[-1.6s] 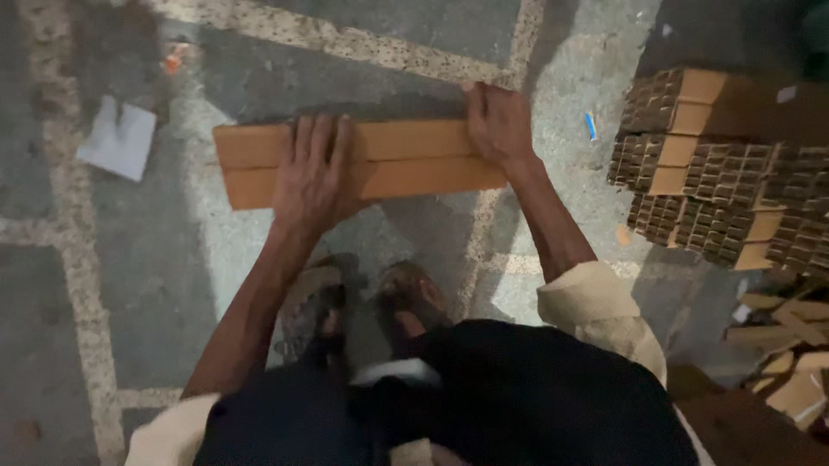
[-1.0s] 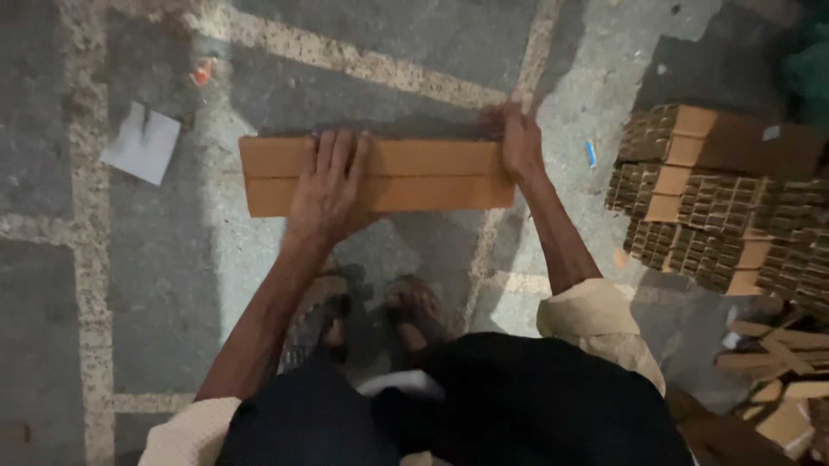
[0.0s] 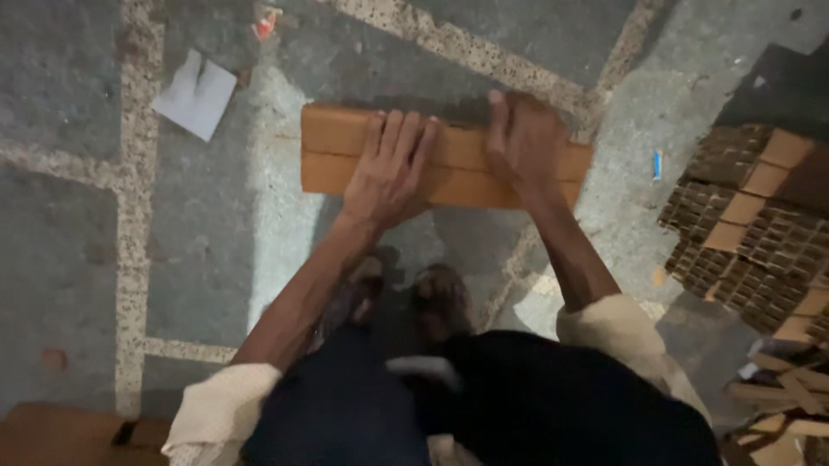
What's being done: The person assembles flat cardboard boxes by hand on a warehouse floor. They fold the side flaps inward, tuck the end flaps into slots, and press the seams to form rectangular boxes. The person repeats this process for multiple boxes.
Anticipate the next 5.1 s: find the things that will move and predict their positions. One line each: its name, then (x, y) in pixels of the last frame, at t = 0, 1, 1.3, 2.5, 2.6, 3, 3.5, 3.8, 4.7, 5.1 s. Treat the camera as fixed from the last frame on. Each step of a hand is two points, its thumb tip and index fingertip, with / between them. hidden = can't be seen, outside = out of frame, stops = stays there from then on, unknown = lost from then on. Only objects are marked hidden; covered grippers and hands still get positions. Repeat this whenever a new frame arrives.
long folded brown cardboard box: (443, 163) (448, 165) (446, 169) (448, 166) (457, 168) (455, 174) (453, 172) (451, 166) (445, 228) (451, 198)
left hand: (432, 196)/(425, 124) (450, 178)/(441, 122) (442, 179)/(436, 127) (467, 67)/(436, 29) (432, 64)/(398, 33) (429, 73)/(392, 57) (363, 72)/(335, 66) (405, 126)/(369, 74) (331, 198)/(300, 176) (402, 171)/(348, 120)
right hand: (497, 98)/(499, 110) (452, 127)/(458, 111) (447, 135)/(449, 126) (460, 135)/(464, 127) (466, 137)/(467, 123) (461, 142)/(459, 125) (457, 139)/(458, 124) (455, 127)/(456, 111) (564, 222)/(541, 213) (555, 169)/(599, 153)

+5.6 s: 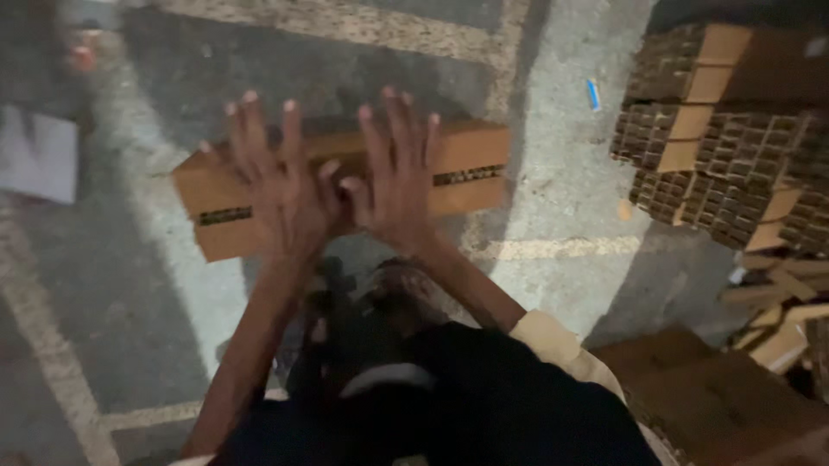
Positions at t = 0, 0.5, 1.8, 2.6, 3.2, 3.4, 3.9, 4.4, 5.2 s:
long folded brown cardboard box: (345, 189) (338, 199) (332, 198) (340, 186) (335, 197) (323, 207) (344, 196) (340, 194) (350, 201)
left hand: (335, 151)/(292, 102) (211, 174)/(138, 141) (144, 171)/(134, 162) (117, 183)/(155, 189) (178, 164)/(209, 174) (146, 184)/(182, 183) (342, 185)/(304, 139) (324, 173)/(305, 134) (344, 173)/(310, 124)
right hand: (352, 178)/(369, 108) (374, 154)/(409, 94) (470, 129)/(502, 92) (511, 115)/(515, 90) (443, 161)/(462, 118) (443, 161)/(460, 116) (370, 175)/(389, 120) (365, 169)/(383, 117) (379, 177)/(396, 125)

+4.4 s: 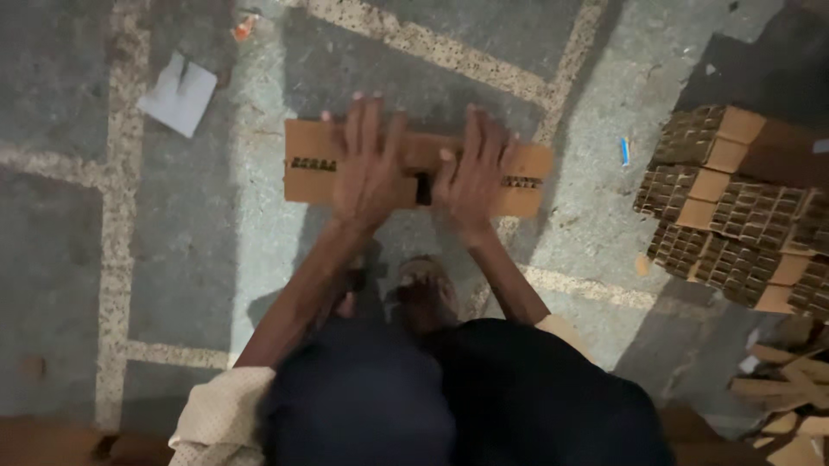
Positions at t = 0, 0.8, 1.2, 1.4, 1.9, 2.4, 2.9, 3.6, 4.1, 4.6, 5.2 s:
long folded brown cardboard box: (417, 168) (428, 173) (431, 169) (427, 170) (434, 172) (435, 161) (430, 170) stops
torn white paper scrap: (179, 96) (179, 96) (179, 96) (179, 96) (179, 96) (197, 76) (426, 195) (334, 195) (347, 184) (371, 188) (444, 233)
left hand: (404, 150)/(400, 110) (429, 147)/(415, 96) (407, 146)/(391, 102) (399, 134)/(378, 85) (339, 124)/(304, 84) (197, 115)/(165, 82) (403, 218)/(418, 173) (368, 263)/(328, 184) (431, 234)/(420, 169) (359, 221)/(364, 185) (426, 264)/(441, 235)
right hand: (449, 146)/(473, 106) (460, 156)/(481, 116) (463, 164)/(484, 122) (460, 151)/(479, 111) (466, 155)/(485, 120) (469, 142)/(488, 109) (465, 149)/(481, 116) (463, 154)/(477, 119) (465, 150)/(481, 117) (468, 155)/(482, 117) (469, 157)/(485, 115)

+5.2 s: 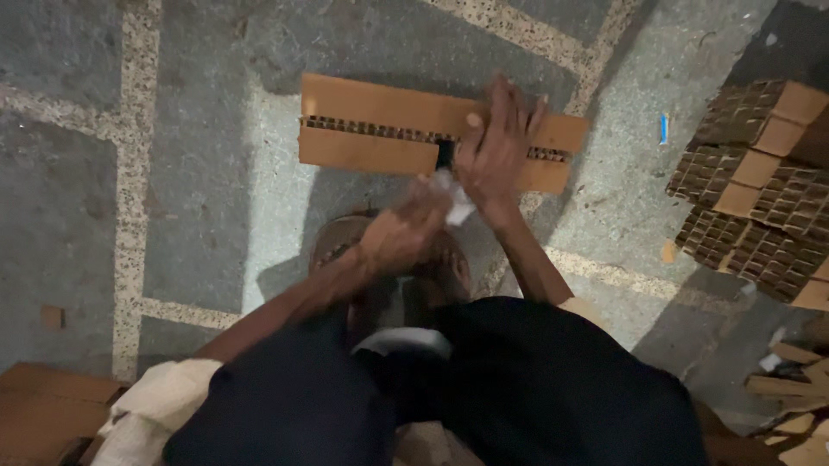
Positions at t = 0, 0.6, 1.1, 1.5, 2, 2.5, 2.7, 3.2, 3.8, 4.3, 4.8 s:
torn white paper scrap: (451, 198) (440, 182) (567, 165) (478, 153) (469, 161) (566, 163) (598, 163) (584, 175) (606, 164) (627, 153) (627, 153)
left hand: (431, 230)/(448, 201) (409, 182)/(412, 186) (430, 181)/(436, 72) (432, 185)/(437, 80) (435, 182)/(439, 79) (440, 171)/(437, 82) (434, 173)/(436, 79) (441, 175)/(439, 85) (437, 181)/(438, 82) (439, 178)/(435, 89) (429, 168)/(433, 86)
right hand: (479, 114)/(498, 72) (436, 184)/(438, 159) (570, 160)/(556, 162) (485, 171)/(482, 140) (474, 176)/(469, 153) (572, 184)/(571, 160) (588, 185)/(595, 163) (587, 193)/(592, 177) (629, 214)/(643, 181) (674, 172)/(719, 165) (448, 100)/(481, 52)

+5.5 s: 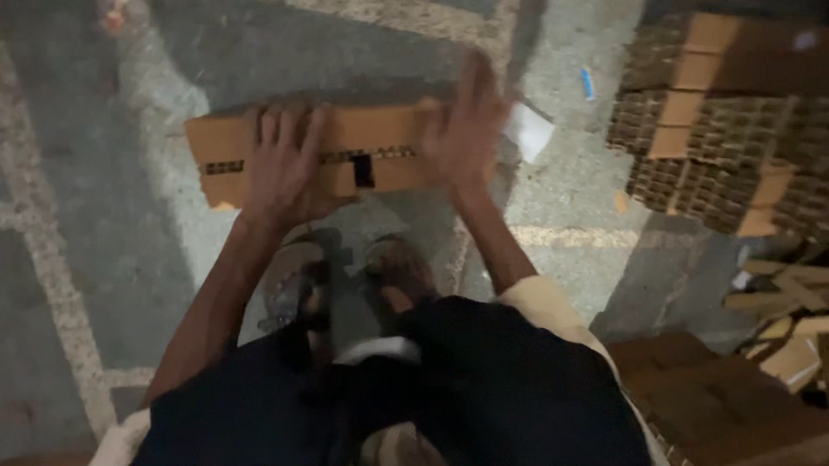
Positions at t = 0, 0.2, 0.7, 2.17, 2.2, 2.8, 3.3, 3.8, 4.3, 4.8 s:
long folded brown cardboard box: (347, 155) (352, 160) (350, 153) (370, 153) (368, 152) (373, 154) (354, 148) (357, 150) stops
left hand: (356, 199)/(323, 110) (361, 204)/(328, 113) (356, 198)/(326, 112) (367, 188)/(350, 107) (366, 186)/(349, 107) (376, 177)/(352, 114) (358, 214)/(390, 160) (367, 216)/(393, 169) (361, 219)/(391, 171) (368, 216)/(398, 170)
right hand: (428, 101)/(463, 54) (454, 106)/(481, 62) (490, 112)/(522, 71) (376, 123)/(397, 67) (375, 123)/(395, 67) (346, 141)/(364, 66) (433, 108)/(464, 61) (459, 103)/(483, 57) (524, 103)/(551, 64) (553, 85)/(578, 53)

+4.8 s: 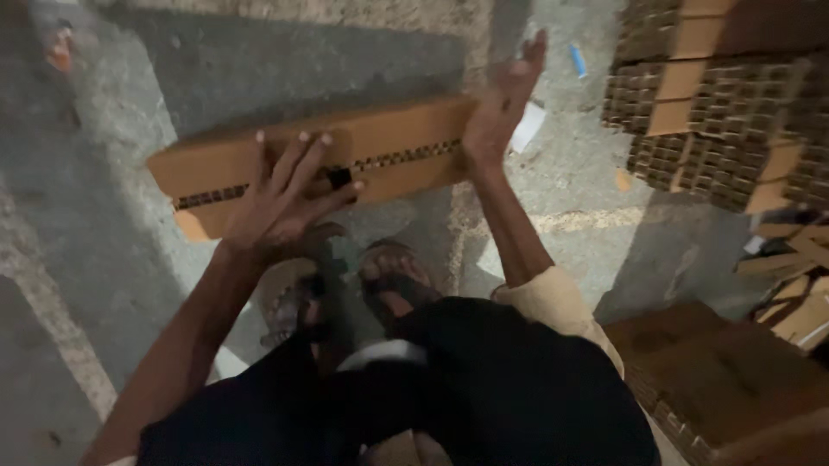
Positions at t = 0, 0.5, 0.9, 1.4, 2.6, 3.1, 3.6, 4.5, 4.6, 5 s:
long folded brown cardboard box: (321, 166) (321, 167) (321, 177) (327, 178) (320, 189) (313, 179) (308, 181) (320, 184) (330, 195) (319, 192)
left hand: (341, 234)/(363, 184) (337, 235)/(356, 187) (340, 246)/(358, 194) (344, 251)/(361, 183) (251, 149)/(216, 113) (205, 127)/(143, 109) (107, 152)/(104, 139) (141, 140)/(98, 128) (210, 139)/(143, 115) (270, 147)/(213, 110)
right hand: (516, 76)/(542, 35) (548, 84)/(535, 68) (533, 83)/(544, 53) (356, 148)/(373, 77) (240, 211)/(221, 119) (250, 209)/(227, 124) (236, 220)/(210, 133) (238, 200)/(220, 131) (252, 194)/(235, 126) (258, 216)/(234, 132)

